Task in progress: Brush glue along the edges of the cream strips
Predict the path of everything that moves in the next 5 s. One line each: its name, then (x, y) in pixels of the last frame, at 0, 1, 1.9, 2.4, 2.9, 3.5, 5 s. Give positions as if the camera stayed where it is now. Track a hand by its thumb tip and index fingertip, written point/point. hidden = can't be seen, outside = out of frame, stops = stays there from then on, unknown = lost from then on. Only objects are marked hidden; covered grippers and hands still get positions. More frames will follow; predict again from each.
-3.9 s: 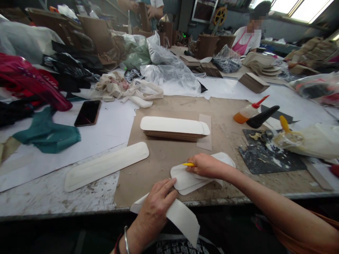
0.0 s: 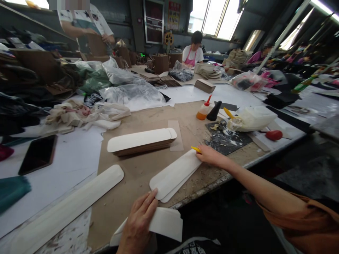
yellow-handled glue brush: (198, 150) (200, 149) (199, 149) (201, 149) (200, 149) (202, 157) (214, 167)
bundle of thin cream strips: (156, 222) (155, 221) (155, 222) (160, 217) (160, 216) (155, 221) (129, 209)
rounded cream panel: (175, 174) (176, 172) (176, 172) (175, 174) (176, 173) (174, 175) (171, 181)
left hand: (151, 210)/(157, 200) (150, 210)/(158, 200) (151, 211)/(158, 201) (156, 216)/(158, 200) (155, 214)/(158, 199) (150, 210)/(158, 200) (146, 198)/(141, 219)
right hand: (197, 153)/(196, 154) (198, 154)/(200, 157) (197, 153)/(199, 155) (197, 155)/(200, 156) (197, 155)/(200, 156) (189, 151)/(191, 158) (197, 156)/(201, 159)

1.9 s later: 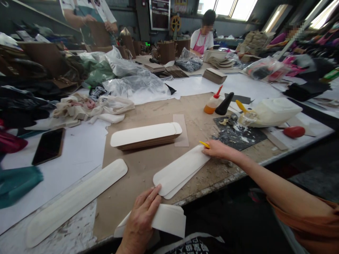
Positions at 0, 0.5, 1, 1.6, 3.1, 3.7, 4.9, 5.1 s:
yellow-handled glue brush: (207, 146) (208, 146) (208, 146) (210, 154) (223, 167) (226, 172) (199, 156) (194, 158)
bundle of thin cream strips: (159, 218) (164, 214) (164, 213) (159, 218) (132, 206) (123, 208) hidden hidden
rounded cream panel: (181, 169) (180, 171) (181, 170) (179, 172) (175, 179) (173, 185) (92, 192) (70, 194)
left hand: (155, 207)/(162, 197) (159, 212)/(162, 197) (158, 211)/(161, 195) (154, 206)/(162, 197) (149, 196)/(144, 216) (142, 201)/(136, 222) unknown
right hand: (204, 150)/(206, 152) (205, 151)/(207, 153) (204, 152)/(207, 153) (196, 148)/(197, 155) (204, 154)/(209, 156) (204, 160)/(214, 162) (184, 134)/(184, 148) (190, 136)/(187, 151)

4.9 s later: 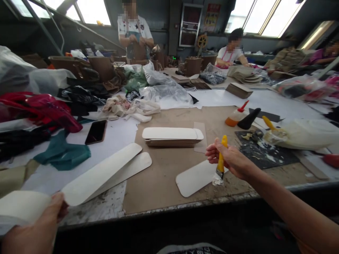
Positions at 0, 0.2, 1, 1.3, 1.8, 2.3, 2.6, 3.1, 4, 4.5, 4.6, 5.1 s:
yellow-handled glue brush: (221, 161) (217, 162) (208, 169) (213, 169) (243, 158) (203, 194) (214, 189) (221, 185) (229, 178) (215, 193) (235, 190) (203, 208)
bundle of thin cream strips: hidden hidden (168, 215) (176, 214) (173, 217) (171, 217) (172, 215) (172, 215) (171, 217) (173, 215) (168, 215) (175, 206)
rounded cream panel: (129, 167) (120, 165) stops
right hand: (210, 139)/(206, 151) (216, 141)/(209, 155) (206, 163)/(206, 168) (211, 164)/(212, 168) (239, 154)/(239, 157) (202, 197)/(194, 196) (213, 193)/(208, 190) (216, 186)/(212, 184) (228, 177)/(223, 174) (216, 197)/(211, 197) (231, 186)/(224, 191) (182, 204)/(191, 205)

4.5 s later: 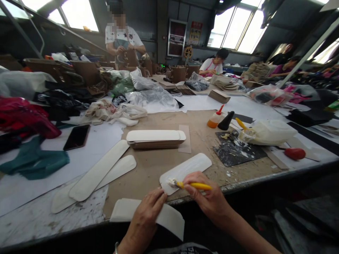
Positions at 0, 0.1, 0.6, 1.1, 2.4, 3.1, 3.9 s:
yellow-handled glue brush: (188, 185) (204, 180) (178, 200) (178, 188) (174, 171) (172, 171) (198, 163)
bundle of thin cream strips: (154, 214) (148, 214) (153, 201) (148, 200) (161, 216) (158, 213) (158, 211)
thin cream strip: hidden hidden hidden (159, 205) (184, 178) (184, 176) (185, 171)
left hand: (150, 209)/(166, 195) (148, 208)/(160, 193) (170, 205)/(167, 225) (165, 197)/(172, 211) (160, 203)/(165, 200) (160, 200)/(166, 197) (157, 200)/(165, 193)
right hand: (189, 188)/(185, 189) (200, 176)/(196, 182) (159, 198)/(168, 199) (164, 188)/(169, 198) (173, 178)/(175, 178) (172, 176)/(173, 176) (196, 169)/(200, 170)

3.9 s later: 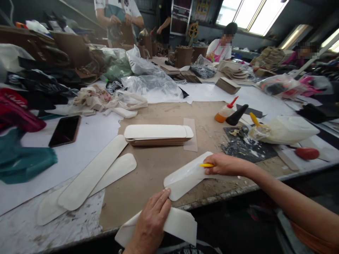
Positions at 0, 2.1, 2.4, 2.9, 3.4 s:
yellow-handled glue brush: (209, 166) (221, 156) (230, 160) (231, 166) (232, 168)
bundle of thin cream strips: (164, 222) (175, 220) (165, 225) (170, 225) (172, 223)
left hand: (163, 209)/(171, 200) (162, 209)/(172, 202) (161, 212)/(170, 203) (157, 211)/(168, 204) (158, 213)/(168, 203)
right hand: (207, 173)/(211, 173) (217, 158)/(218, 159) (214, 159)/(222, 163) (214, 164)/(221, 166) (216, 165)/(222, 167)

